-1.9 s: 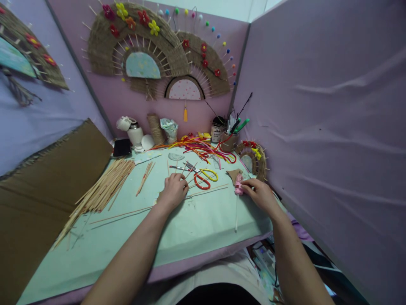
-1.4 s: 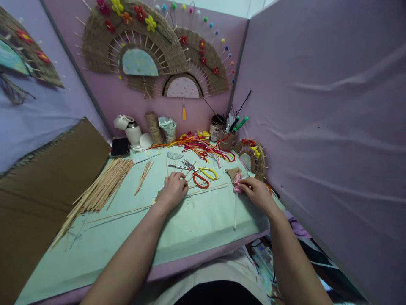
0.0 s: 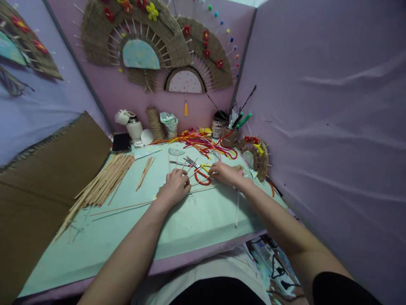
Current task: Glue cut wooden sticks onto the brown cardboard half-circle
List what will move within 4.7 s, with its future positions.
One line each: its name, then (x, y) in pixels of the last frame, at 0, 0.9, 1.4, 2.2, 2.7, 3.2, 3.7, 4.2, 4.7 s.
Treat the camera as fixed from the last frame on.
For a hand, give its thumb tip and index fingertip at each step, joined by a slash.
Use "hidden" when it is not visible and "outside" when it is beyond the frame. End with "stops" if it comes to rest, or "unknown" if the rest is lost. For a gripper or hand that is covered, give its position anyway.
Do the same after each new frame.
pink hot glue gun: (240, 172) (240, 172) (240, 172) (240, 172) (240, 172) (240, 172) (240, 172) (240, 172) (243, 183)
thin cut wooden stick: (202, 181) (197, 185) (197, 185) (204, 182) (203, 182) (203, 182) (203, 183) (210, 176) (175, 156)
left hand: (189, 184)/(189, 187) (185, 187)/(184, 190) (187, 187)/(185, 190) (187, 188)/(185, 189) (187, 187)/(185, 190) (187, 187)/(185, 190) (188, 184)/(189, 186) (203, 178)/(204, 183) (179, 163)/(178, 165)
right hand: (212, 175)/(208, 177) (209, 174)/(208, 178) (209, 174)/(207, 177) (223, 170)/(218, 170) (218, 171)/(215, 174) (218, 172)/(215, 174) (217, 172)/(215, 174) (217, 168)/(215, 171) (246, 190)/(247, 182)

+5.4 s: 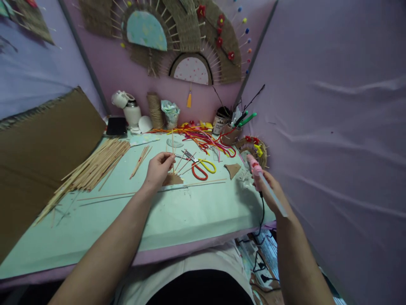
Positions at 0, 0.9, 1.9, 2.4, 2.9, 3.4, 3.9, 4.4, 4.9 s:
pink hot glue gun: hidden (267, 167) (276, 168) (212, 179) (196, 182) (193, 182) (193, 182) (193, 182) (212, 175)
thin cut wooden stick: (173, 148) (243, 149) (209, 133) (173, 145) stops
crumpled white tissue: hidden (249, 167) (248, 178) stops
left hand: (177, 155)/(175, 157) (248, 166)/(245, 166) (212, 140)/(213, 148) (184, 150)/(183, 154) (179, 152)/(177, 159) stops

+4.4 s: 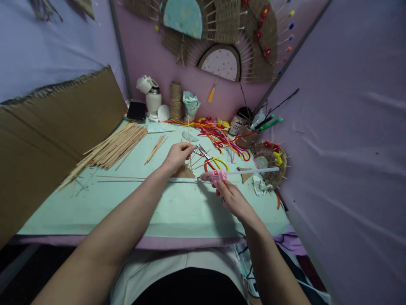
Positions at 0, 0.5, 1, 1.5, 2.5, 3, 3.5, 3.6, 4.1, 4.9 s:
pink hot glue gun: (216, 178) (239, 175) (259, 191) (265, 192) stops
thin cut wooden stick: (189, 140) (191, 140) (217, 155) (220, 168) (208, 175) (209, 175) (216, 171) stops
left hand: (197, 146)/(192, 153) (199, 148)/(195, 154) (213, 166)/(211, 165) (215, 173)/(212, 172) (197, 170)/(196, 172) (199, 171)/(197, 174) (203, 172)/(202, 176) stops
right hand: (217, 179)/(218, 194) (235, 178)/(231, 184) (254, 197)/(256, 195) (237, 171)/(232, 163) (217, 168)/(215, 172) (220, 167)/(217, 168) (230, 166)/(226, 167) (231, 166)/(227, 167) (233, 168)/(229, 169) (233, 169)/(229, 171)

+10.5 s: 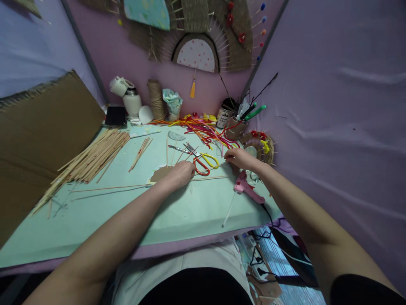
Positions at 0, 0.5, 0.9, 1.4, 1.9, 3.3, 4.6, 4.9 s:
pink hot glue gun: (244, 186) (244, 186) (244, 186) (244, 186) (242, 184) (201, 169) (198, 170) (198, 170)
thin cut wooden stick: (208, 169) (206, 170) (197, 175) (198, 173) (198, 173) (177, 132) stops
left hand: (188, 174)/(191, 179) (188, 166)/(189, 171) (180, 168)/(182, 170) (180, 160)/(182, 164) (188, 163)/(188, 165) (179, 148)/(178, 151) stops
right hand: (227, 160)/(224, 160) (226, 158)/(224, 159) (208, 167)/(206, 170) (209, 162)/(204, 164) (247, 190)/(247, 186) (204, 170)/(203, 183) stops

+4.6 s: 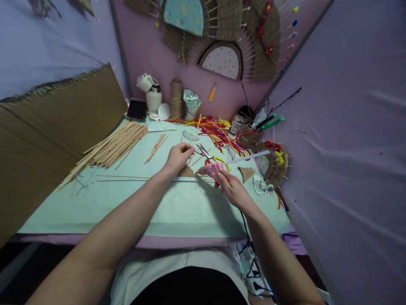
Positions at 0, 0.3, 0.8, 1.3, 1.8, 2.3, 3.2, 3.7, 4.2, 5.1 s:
pink hot glue gun: (213, 171) (213, 171) (219, 168) (259, 192) (258, 195) (254, 196) stops
thin cut wooden stick: (197, 133) (197, 133) (197, 133) (207, 160) (212, 160) (210, 168) (202, 170) (203, 171) (207, 169) (209, 167)
left hand: (197, 148)/(194, 150) (196, 148)/(194, 150) (197, 148)/(194, 151) (202, 164)/(202, 166) (203, 164)/(204, 166) (204, 165)/(204, 169) (192, 167)/(194, 169) (193, 168)/(193, 171) (196, 167)/(195, 170) (199, 169)/(196, 172)
right hand: (217, 172)/(216, 185) (217, 171)/(217, 185) (223, 171)/(222, 181) (259, 197)/(262, 195) (260, 202)/(267, 193) (217, 163)/(212, 160) (209, 163)/(206, 168) (211, 162)/(206, 168) (222, 152)/(217, 153) (216, 162)/(214, 163)

